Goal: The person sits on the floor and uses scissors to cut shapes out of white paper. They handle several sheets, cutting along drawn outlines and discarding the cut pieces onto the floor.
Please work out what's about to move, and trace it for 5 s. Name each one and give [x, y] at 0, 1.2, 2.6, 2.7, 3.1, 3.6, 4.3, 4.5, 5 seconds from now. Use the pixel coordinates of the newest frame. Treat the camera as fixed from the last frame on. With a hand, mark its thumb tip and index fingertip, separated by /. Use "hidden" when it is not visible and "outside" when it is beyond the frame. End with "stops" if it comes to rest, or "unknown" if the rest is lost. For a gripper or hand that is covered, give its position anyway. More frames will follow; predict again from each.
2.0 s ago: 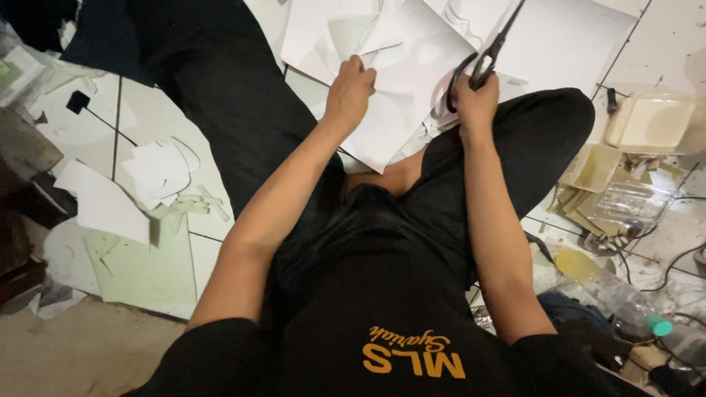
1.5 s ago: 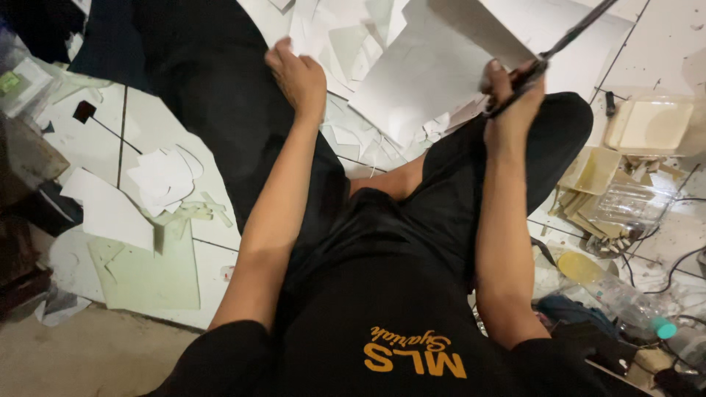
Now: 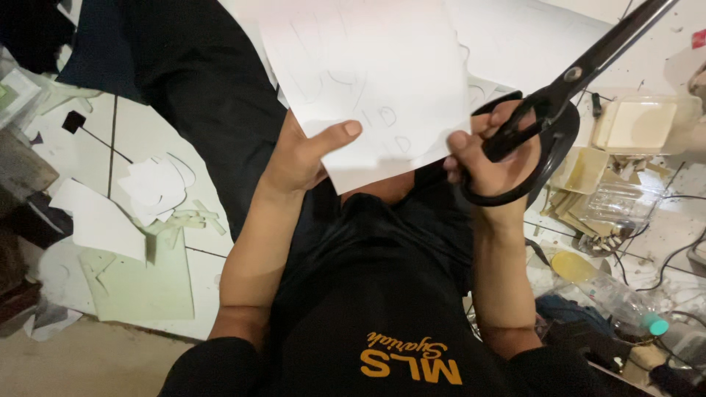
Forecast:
large black scissors: [557, 94] [448, 176] [448, 180] [446, 177] [444, 177] [446, 178] [440, 195] stops
white paper sheet with drawn outlines: [370, 83] [314, 56] [330, 58] [327, 56] [326, 54] [340, 57] [359, 77] stops
left hand: [361, 133]/[357, 81] [315, 107]/[283, 33] [323, 117]/[307, 38] [325, 118]/[306, 36] [326, 119]/[309, 36] [346, 132]/[340, 59] [331, 143]/[352, 96] [337, 142]/[358, 95] [335, 148]/[355, 98]
right hand: [458, 141]/[494, 125] [451, 231]/[415, 186] [452, 248]/[424, 219] [449, 243]/[425, 226] [441, 236]/[427, 226] [438, 230]/[426, 226] [453, 247]/[419, 220] [456, 250]/[424, 222] [455, 252]/[435, 230]

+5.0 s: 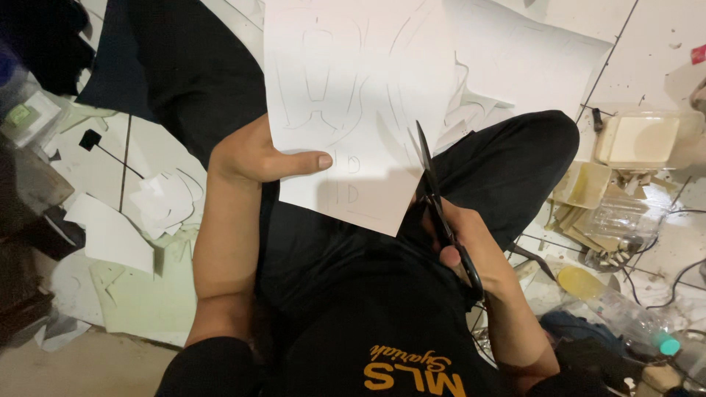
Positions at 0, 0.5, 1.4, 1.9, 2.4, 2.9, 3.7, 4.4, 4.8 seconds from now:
large black scissors: [435, 210] [432, 210] [443, 208] [447, 192] [447, 159] [452, 116] [464, 125] [468, 122] [461, 113]
white paper sheet with drawn outlines: [355, 105] [347, 101] [374, 121] [377, 127] [390, 133] [392, 136] [413, 157] stops
left hand: [332, 166]/[350, 119] [323, 181]/[343, 126] [356, 142]/[364, 109] [361, 149]/[368, 117] [384, 157]/[384, 134] [373, 130]/[383, 88] [389, 144]/[389, 121] [409, 163]/[400, 158] [421, 160]/[413, 173]
right hand: [448, 267]/[432, 245] [441, 271]/[443, 256] [451, 248]/[430, 258] [447, 250]/[428, 250] [401, 159]/[465, 169] [512, 228]/[498, 210] [490, 213]/[476, 196] [482, 211]/[473, 202] [477, 213]/[470, 208]

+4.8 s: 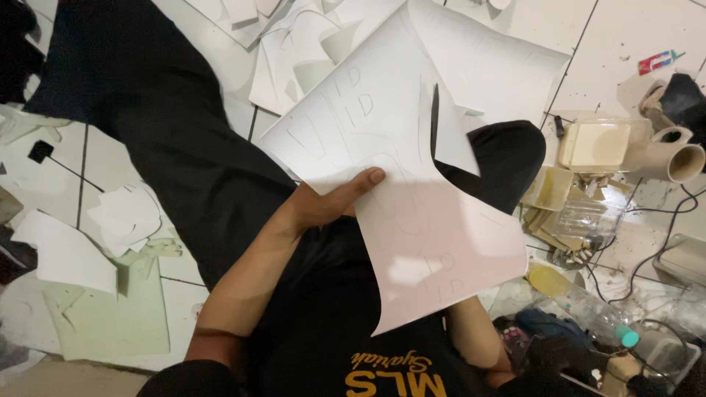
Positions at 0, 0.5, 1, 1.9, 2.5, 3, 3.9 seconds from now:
large black scissors: [435, 124] [438, 127] [486, 122] [464, 131] [425, 205] stops
white paper sheet with drawn outlines: [392, 171] [390, 169] [368, 165] [346, 166] [339, 169] [337, 163] [340, 164]
left hand: [398, 176]/[390, 187] [404, 179]/[392, 182] [334, 169]/[345, 156] [387, 154]/[377, 146] [378, 154]/[352, 156] [380, 153]/[354, 157] [386, 154]/[369, 161]
right hand: [453, 220]/[446, 215] [441, 206]/[433, 204] [440, 168]/[435, 160] [441, 185]/[418, 171] [441, 257]/[409, 227] [441, 261]/[421, 238] [443, 261]/[422, 241]

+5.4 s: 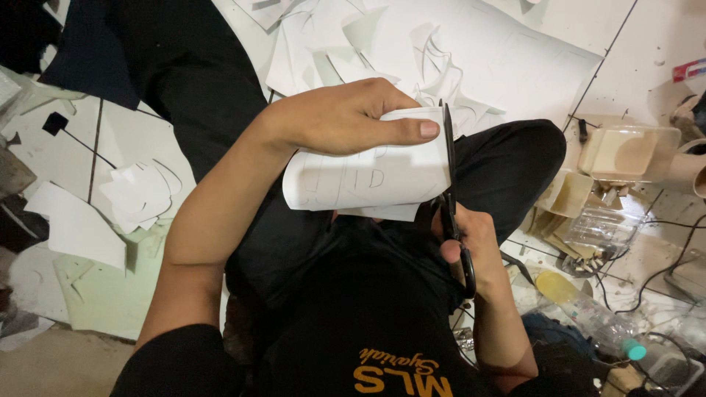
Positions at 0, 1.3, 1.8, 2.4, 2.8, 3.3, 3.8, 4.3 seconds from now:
large black scissors: [450, 198] [466, 127] [423, 183] [426, 179] [431, 189] [434, 191] [436, 181] [441, 176]
white paper sheet with drawn outlines: [373, 171] [312, 73] [335, 85] [328, 97] [325, 102] [341, 96] [337, 90] [372, 87]
left hand: [433, 135]/[387, 162] [384, 120]/[361, 78] [405, 133]/[370, 95] [401, 151]/[366, 110] [404, 163]/[370, 117] [413, 159]/[382, 108] [414, 146]/[392, 96] [431, 156]/[405, 115]
right hand: [451, 259]/[439, 244] [444, 172]/[419, 151] [419, 253]/[390, 206] [427, 261]/[403, 223] [428, 277]/[399, 235] [423, 264]/[406, 242] [402, 234]/[406, 236] [421, 234]/[412, 233]

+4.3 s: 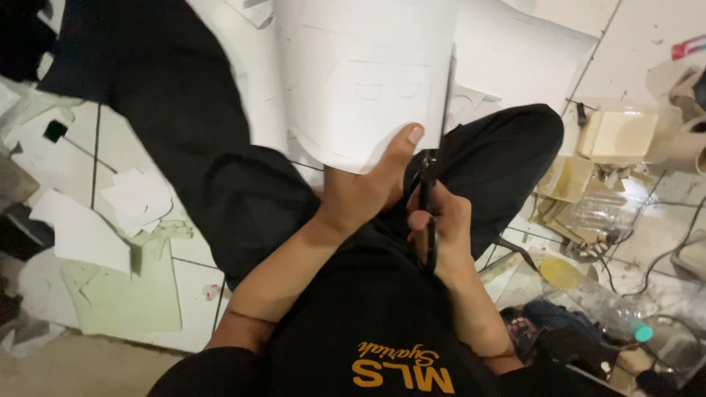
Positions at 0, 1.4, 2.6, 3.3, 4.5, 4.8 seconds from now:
large black scissors: [434, 163] [418, 209] [434, 218] [425, 208] stops
white paper sheet with drawn outlines: [359, 77] [368, 78] [393, 92] [385, 86] [393, 85] [393, 86]
left hand: [421, 143]/[393, 103] [346, 137]/[350, 89] [361, 155]/[367, 111] [360, 151]/[367, 119] [376, 176]/[373, 119] [371, 181]/[367, 132]
right hand: [416, 222]/[409, 222] [429, 266]/[407, 244] [475, 271]/[401, 221] [441, 274]/[414, 252] [431, 271]/[412, 240] [423, 269]/[408, 248]

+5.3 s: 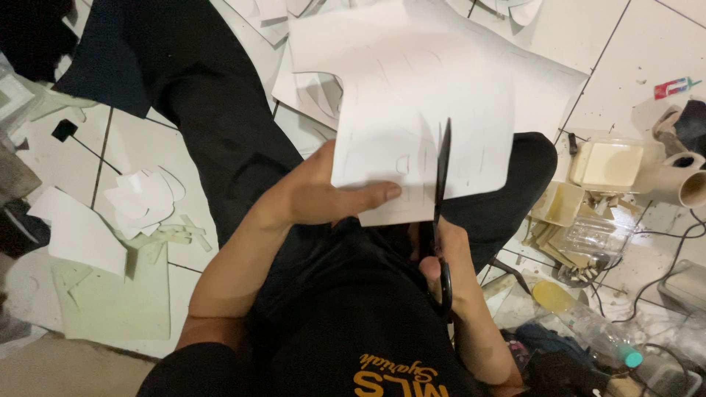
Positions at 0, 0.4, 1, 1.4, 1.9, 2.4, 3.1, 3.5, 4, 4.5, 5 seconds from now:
large black scissors: [436, 221] [428, 217] [426, 228] [434, 230] [433, 236] [434, 234] [452, 219] [451, 182] [452, 170] [458, 154] [456, 155]
white paper sheet with drawn outlines: [417, 110] [417, 114] [408, 137] [417, 129] [430, 129] [441, 138] [462, 135] [455, 131] [455, 130] [450, 123] [450, 120]
left hand: [395, 198]/[406, 146] [392, 151]/[336, 44] [388, 179]/[429, 88] [391, 180]/[438, 83] [398, 176]/[431, 81] [399, 179]/[442, 91] [419, 165]/[429, 79] [417, 178]/[441, 88] [428, 182]/[434, 84] [435, 181]/[425, 79] [431, 192]/[421, 96]
right hand: [422, 263]/[413, 258] [436, 267]/[410, 263] [468, 279]/[420, 268] [468, 285]/[431, 268] [465, 292]/[434, 276] [442, 270]/[433, 269] [455, 272]/[424, 269] [493, 289]/[411, 237] [478, 264]/[450, 223] [451, 203]/[472, 235] [456, 212]/[470, 220]

